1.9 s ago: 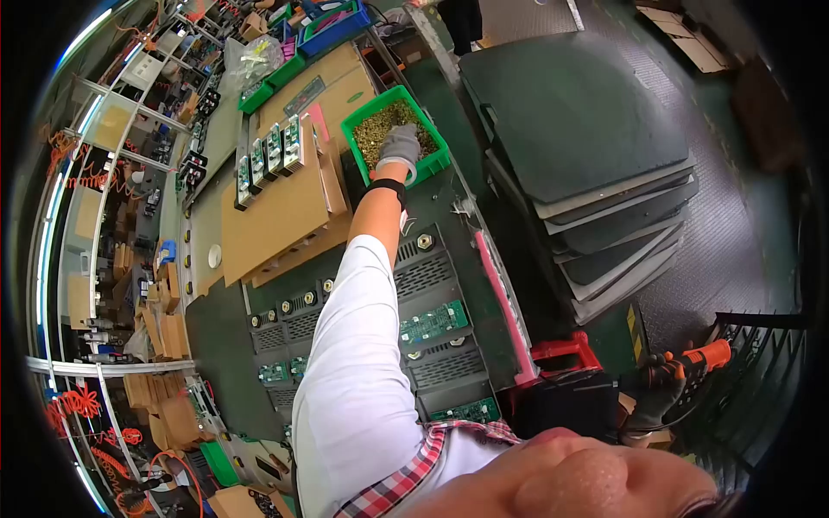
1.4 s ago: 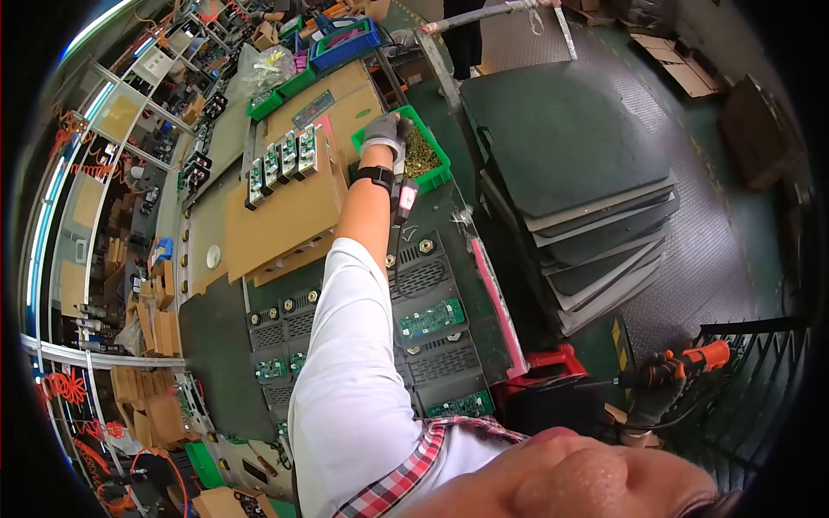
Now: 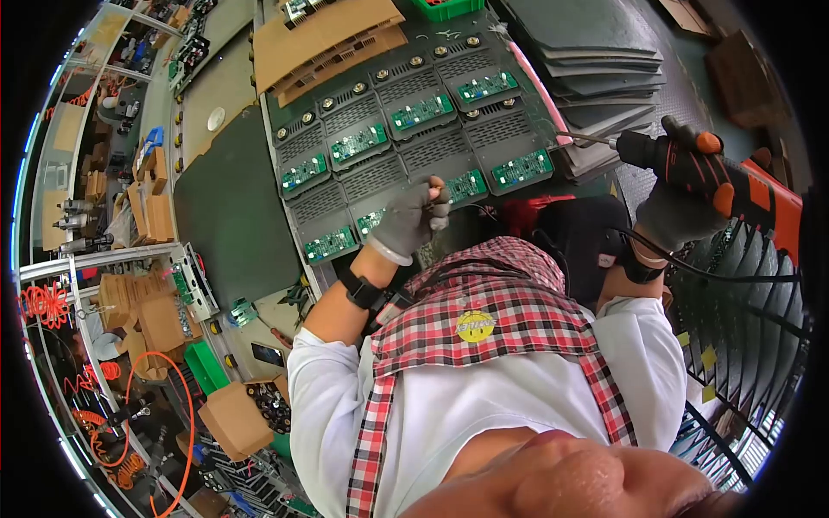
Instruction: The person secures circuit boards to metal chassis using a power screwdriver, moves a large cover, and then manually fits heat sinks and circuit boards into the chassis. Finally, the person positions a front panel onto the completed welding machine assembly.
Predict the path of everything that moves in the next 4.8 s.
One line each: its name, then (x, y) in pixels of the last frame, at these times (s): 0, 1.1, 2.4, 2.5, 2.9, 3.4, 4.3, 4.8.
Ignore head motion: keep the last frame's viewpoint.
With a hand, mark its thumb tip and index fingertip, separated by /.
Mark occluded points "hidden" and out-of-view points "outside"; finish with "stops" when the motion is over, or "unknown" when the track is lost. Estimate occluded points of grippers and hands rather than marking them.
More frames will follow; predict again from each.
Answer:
orange and black power screwdriver: (719, 181) (599, 5) outside (511, 0) outside outside (545, 3) (526, 5)
handful of small brass screws: (431, 205) (506, 100) hidden hidden hidden hidden (480, 111) (473, 119)
left hand: (433, 189)/(434, 187) (501, 79)/(507, 80) (480, 91)/(478, 81) (479, 91)/(477, 81) (482, 83)/(479, 81) (477, 79)/(482, 86) (474, 97)/(479, 98) (465, 93)/(474, 101)
right hand: (730, 195)/(718, 142) (584, 20)/(570, 2) (496, 19)/(501, 5) (488, 23)/(494, 5) (498, 16)/outside outside (539, 17)/outside (519, 22)/(502, 3)

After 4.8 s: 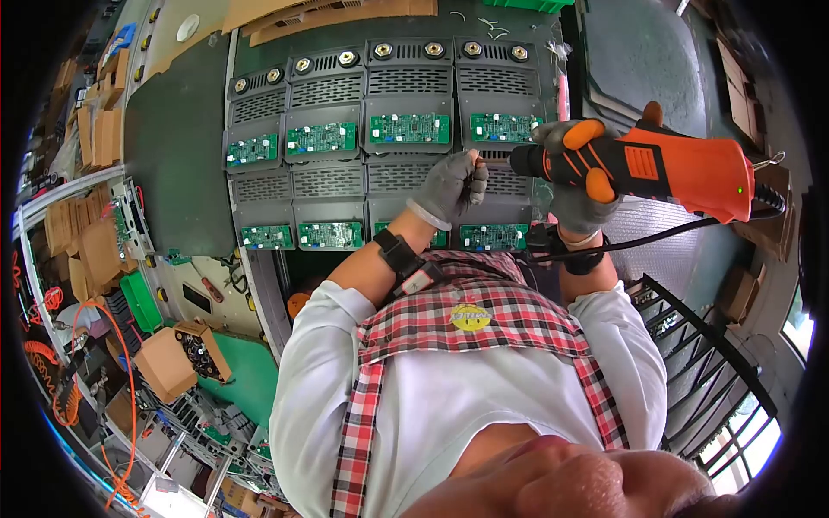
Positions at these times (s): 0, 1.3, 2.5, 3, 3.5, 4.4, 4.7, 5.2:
orange and black power screwdriver: (637, 164) (548, 92) (549, 79) (503, 58) (480, 46) (520, 75) (478, 88) (432, 103)
left hand: (473, 149)/(479, 164) (439, 162)/(444, 161) (421, 120)/(417, 110) (407, 131)/(407, 126) (408, 130)/(408, 127) (370, 152)/(378, 144) (379, 165)/(382, 167) (363, 162)/(367, 168)
right hand: (607, 188)/(607, 118) (493, 108)/(515, 68) (491, 86)/(508, 56) (449, 78)/(456, 57) (427, 75)/(437, 58) (475, 97)/(521, 24) (425, 121)/(470, 37) (382, 146)/(380, 96)

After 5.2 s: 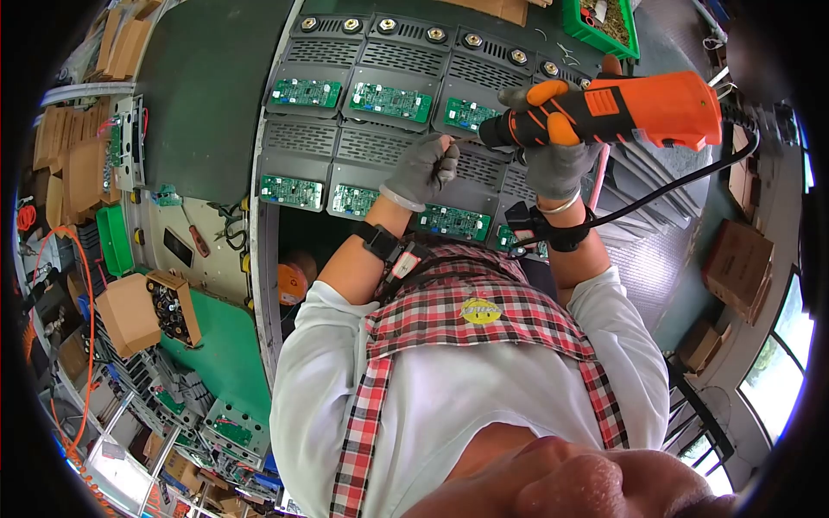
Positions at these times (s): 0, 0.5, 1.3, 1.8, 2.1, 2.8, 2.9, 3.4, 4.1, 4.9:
orange and black power screwdriver: (604, 113) (552, 78) (500, 71) (517, 78) (532, 92) (529, 52) (531, 54) (492, 38) (529, 45) (368, 119)
left hand: (447, 136)/(447, 144) (409, 137)/(417, 136) (388, 137)/(395, 137) (397, 126)/(405, 131) (408, 120)/(410, 132) (409, 106)/(414, 109) (403, 92)/(405, 86) (399, 101)/(396, 97) (394, 84)/(398, 78) (323, 132)/(331, 132)
right hand: (559, 127)/(542, 84) (498, 86)/(531, 45) (442, 83)/(480, 42) (454, 80)/(501, 38) (469, 98)/(547, 41) (482, 59)/(495, 31) (459, 49)/(508, 16) (429, 50)/(435, 42) (463, 49)/(502, 16) (314, 132)/(344, 87)

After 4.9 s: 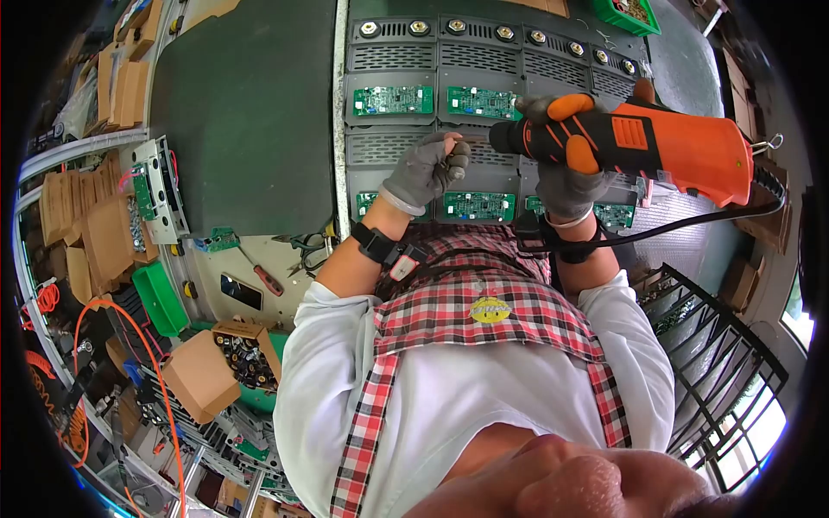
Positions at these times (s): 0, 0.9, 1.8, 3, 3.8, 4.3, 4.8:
orange and black power screwdriver: (626, 142) (531, 54) (527, 50) (487, 11) outside (517, 35) (466, 47)
left hand: (447, 140)/(454, 139) (414, 137)/(421, 139) (416, 113)/(422, 121) (396, 104)/(398, 95) (390, 83)/(392, 77) (371, 121)/(376, 125) (350, 133)/(366, 133)
right hand: (575, 148)/(569, 103) (473, 65)/(491, 46) (477, 68)/(490, 26) (428, 32)/(447, 16) (440, 23)/outside (433, 64)/outside (365, 84)/outside

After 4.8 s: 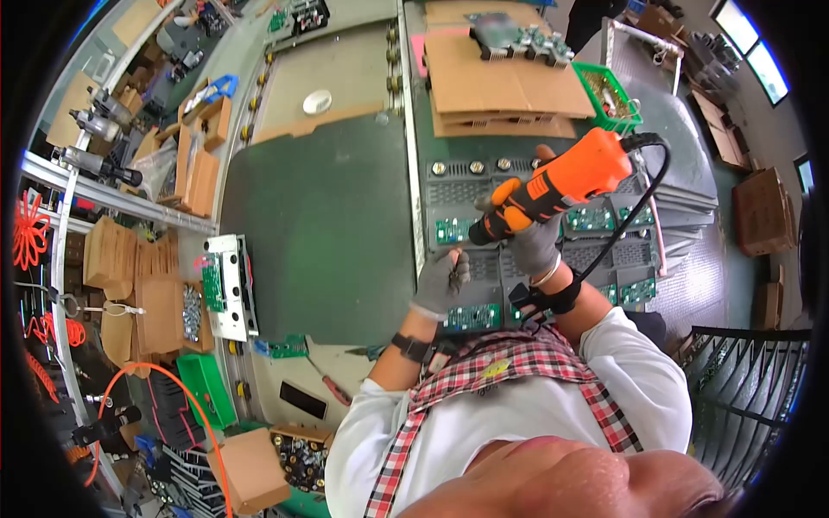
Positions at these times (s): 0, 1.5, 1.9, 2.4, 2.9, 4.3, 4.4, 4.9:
orange and black power screwdriver: (553, 188) (453, 181) (450, 167) (627, 214) (724, 296) (718, 280) stops
handful of small brass screws: (457, 273) hidden hidden hidden (596, 317) hidden hidden hidden
left hand: (453, 252)/(462, 252) (425, 249)/(430, 244) (422, 245)/(431, 249) (467, 270)/(471, 268) (602, 289)/(600, 299) (644, 305)/(644, 285) (639, 307)/(642, 284) (631, 303)/(638, 284)
right hand: (505, 211)/(535, 154) (422, 208)/(427, 196) (422, 201)/(430, 179) (605, 237)/(609, 177) (713, 301)/(718, 260) (698, 278)/(702, 271) (693, 276)/(696, 268) (690, 275)/(695, 272)

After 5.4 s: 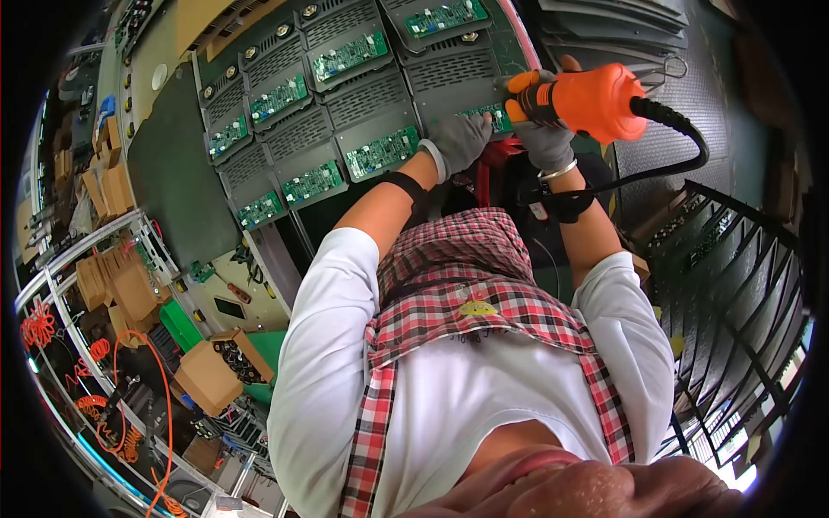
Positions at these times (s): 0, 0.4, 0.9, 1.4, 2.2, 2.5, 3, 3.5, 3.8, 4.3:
orange and black power screwdriver: (575, 101) (624, 100) (644, 157) (650, 170) (553, 103) (540, 102) (501, 106) (477, 125) (477, 129) (509, 111)
left hand: (477, 138)/(481, 118) (474, 123)/(471, 117) (442, 132)/(451, 134) (441, 129)/(449, 140) (436, 149)/(417, 110) (435, 147)/(416, 119) (435, 143)/(422, 128) (436, 153)/(434, 159) (433, 153)/(432, 160) (409, 168)/(412, 176)
right hand: (507, 104)/(514, 85) (546, 97)/(565, 77) (543, 146)/(549, 120) (568, 164)/(557, 122) (478, 116)/(488, 96) (466, 119)/(474, 102) (433, 132)/(439, 116) (416, 153)/(416, 127) (416, 157)/(413, 133) (446, 136)/(441, 110)

